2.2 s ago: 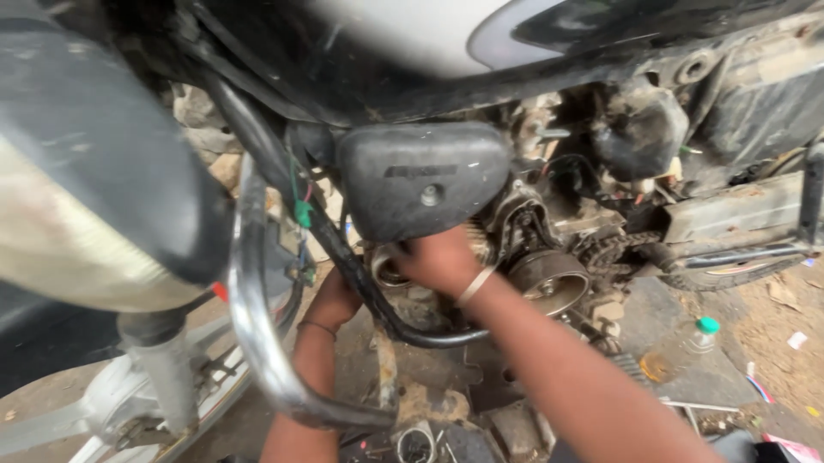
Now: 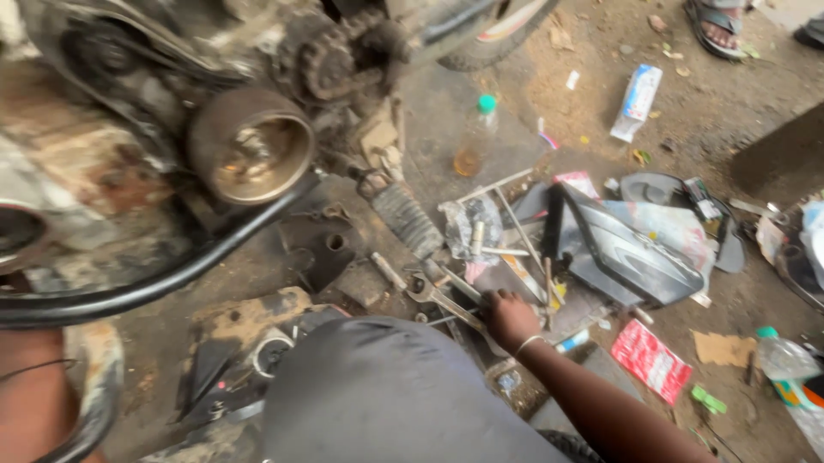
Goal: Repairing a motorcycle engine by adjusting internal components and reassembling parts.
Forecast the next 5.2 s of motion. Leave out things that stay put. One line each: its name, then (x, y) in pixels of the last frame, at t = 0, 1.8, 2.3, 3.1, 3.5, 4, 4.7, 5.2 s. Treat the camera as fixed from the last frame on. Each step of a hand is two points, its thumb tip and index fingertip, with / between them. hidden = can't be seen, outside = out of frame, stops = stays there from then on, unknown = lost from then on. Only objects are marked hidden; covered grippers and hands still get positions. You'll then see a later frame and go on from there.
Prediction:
L-shaped metal socket wrench: (466, 289) (46, 250) outside outside outside outside outside outside
left hand: (28, 260)/(20, 258) outside outside outside (1, 191)/(61, 202) outside/(61, 184) outside outside

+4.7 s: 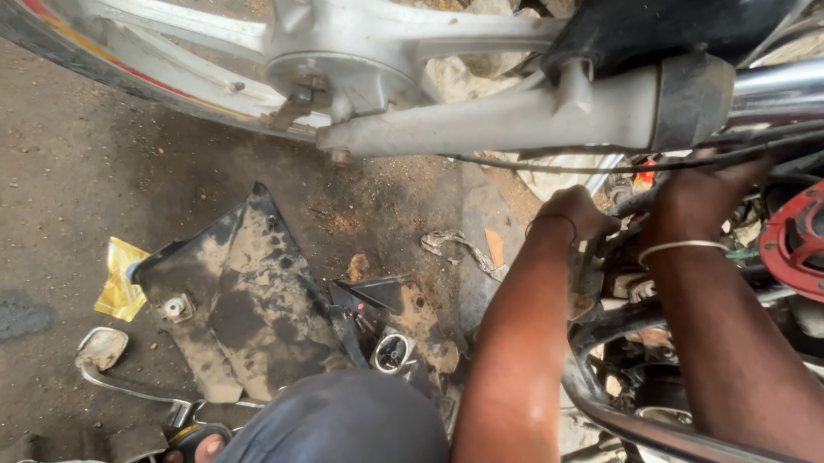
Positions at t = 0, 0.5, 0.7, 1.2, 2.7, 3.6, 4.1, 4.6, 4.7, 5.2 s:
L-shaped metal socket wrench: (640, 203) (630, 195) (629, 205) (635, 198) (652, 219) (606, 297) (649, 208) (654, 203) (674, 218) (662, 187)
left hand: (618, 228)/(585, 216) (606, 217)/(597, 217) (612, 241)/(613, 241) (621, 236)/(617, 228) (610, 230)/(596, 241) (599, 252)/(601, 254) (619, 251)/(615, 245) (615, 249)/(605, 234) (613, 250)/(610, 237) (608, 246)/(611, 232)
right hand: (695, 170)/(774, 143) (739, 116)/(709, 100) (721, 107)/(693, 110) (698, 115)/(683, 99) (684, 188)/(706, 169) (597, 338)/(592, 300) (649, 174)/(668, 164) (671, 168)/(698, 161) (687, 190)/(717, 176) (752, 128)/(749, 112)

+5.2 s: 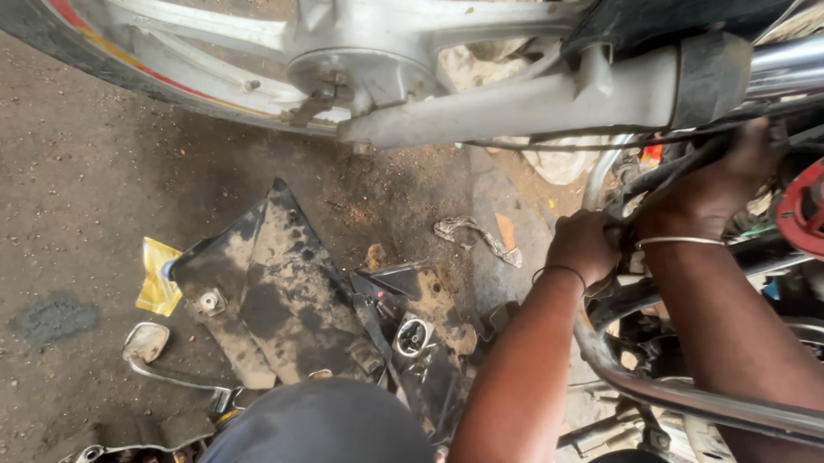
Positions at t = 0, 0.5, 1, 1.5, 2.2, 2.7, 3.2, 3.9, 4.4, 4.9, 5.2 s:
L-shaped metal socket wrench: (669, 183) (650, 200) (701, 202) (675, 197) (660, 223) (651, 208) (591, 278) (659, 228) (630, 237) (618, 274) (642, 216)
left hand: (614, 242)/(618, 227) (626, 241)/(632, 229) (648, 240)/(640, 232) (655, 208)/(602, 154) (629, 197)/(628, 214) (634, 222)/(617, 237) (617, 247)/(603, 239) (608, 251)/(608, 259) (612, 250)/(609, 262) (628, 244)/(615, 256) (628, 236)/(616, 260)
right hand: (761, 124)/(760, 105) (769, 149)/(731, 126) (718, 200)/(720, 184) (676, 214)/(678, 185) (697, 188)/(709, 173) (647, 208)/(645, 204) (582, 352)/(567, 317) (657, 216)/(677, 202) (631, 233)/(649, 238) (610, 321)/(608, 284) (662, 166)/(694, 141)

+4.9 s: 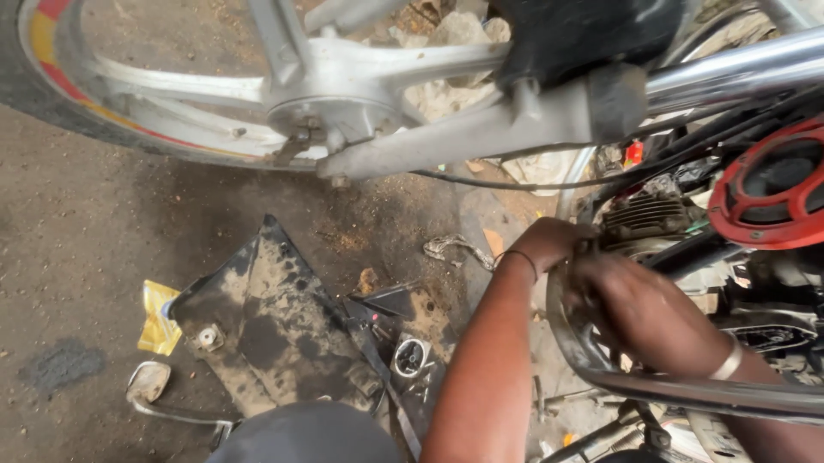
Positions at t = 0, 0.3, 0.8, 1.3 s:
L-shaped metal socket wrench: (586, 264) (601, 207) (581, 288) (579, 212)
left hand: (594, 234)/(586, 247) (593, 227)/(586, 251) (589, 240)/(581, 257) (572, 226)/(566, 248)
right hand: (579, 308)/(573, 274) (608, 161)/(632, 136) (565, 338)/(576, 317) (588, 185)/(598, 160)

